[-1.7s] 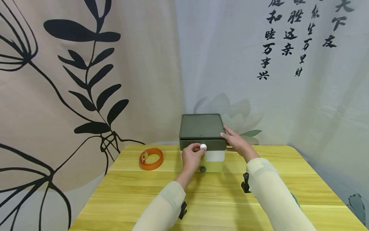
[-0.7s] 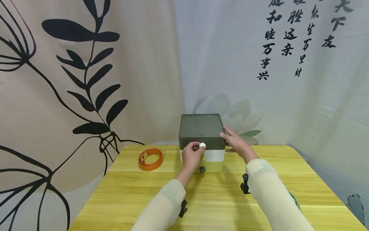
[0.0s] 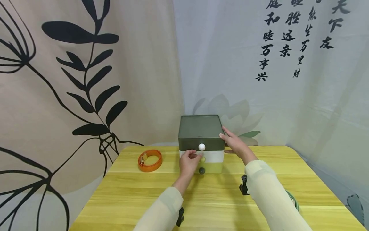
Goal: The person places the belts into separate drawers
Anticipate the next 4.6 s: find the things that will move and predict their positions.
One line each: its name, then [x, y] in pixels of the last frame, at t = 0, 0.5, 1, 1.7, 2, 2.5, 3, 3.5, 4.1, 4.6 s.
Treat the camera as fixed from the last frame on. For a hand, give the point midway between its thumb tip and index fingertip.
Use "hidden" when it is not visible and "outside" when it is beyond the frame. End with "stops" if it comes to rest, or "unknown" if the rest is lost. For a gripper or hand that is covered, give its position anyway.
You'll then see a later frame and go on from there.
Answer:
white drawer with yellow knob: [204, 157] [204, 157] [204, 156] [202, 158] [202, 159] [202, 163] [202, 166] [203, 169] stops
left hand: [196, 154] [197, 160] [199, 159] [199, 162] [199, 166] [199, 172] [200, 178] [200, 183] [201, 188] [199, 187]

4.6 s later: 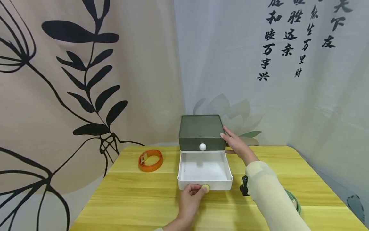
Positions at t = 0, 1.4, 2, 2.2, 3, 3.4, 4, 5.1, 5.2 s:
left hand: [200, 187] [164, 165] [154, 164] [151, 164] [142, 157] [142, 157] [144, 161] [146, 163] [146, 163]

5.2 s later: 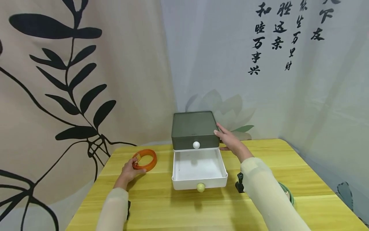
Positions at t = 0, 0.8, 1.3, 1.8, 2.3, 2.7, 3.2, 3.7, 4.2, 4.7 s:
coiled orange belt: [145, 160] [144, 161] [143, 162] [143, 162] [148, 158] [154, 159] [163, 161] [178, 164] [189, 165] [195, 167]
left hand: [139, 164] [138, 167] [136, 167] [136, 167] [138, 164] [143, 164] [151, 166] [166, 168] [177, 169] [183, 170]

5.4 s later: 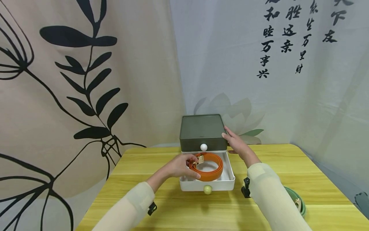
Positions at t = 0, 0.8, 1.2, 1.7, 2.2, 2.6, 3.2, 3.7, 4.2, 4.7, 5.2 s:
left hand: [196, 169] [196, 170] [196, 166] [194, 163] [194, 169] [195, 172] [200, 186] [201, 192] [203, 193] [204, 192] [204, 188]

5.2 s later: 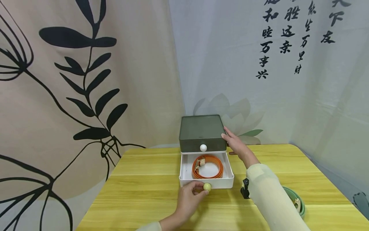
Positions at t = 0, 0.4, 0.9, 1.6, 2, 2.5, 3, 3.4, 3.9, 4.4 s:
white drawer with yellow knob: [206, 171] [206, 168] [205, 165] [205, 162] [205, 161] [204, 160] stops
left hand: [204, 188] [203, 181] [203, 175] [202, 170] [202, 168] [201, 165] [201, 162] [200, 162] [199, 164] [198, 167]

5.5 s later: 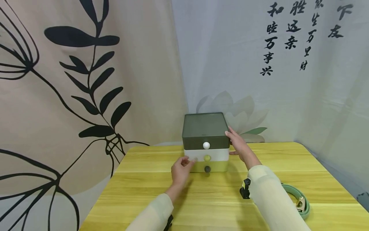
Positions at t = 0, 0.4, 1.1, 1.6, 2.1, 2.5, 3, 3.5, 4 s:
left hand: [189, 159] [184, 152] [182, 131] [184, 128] stops

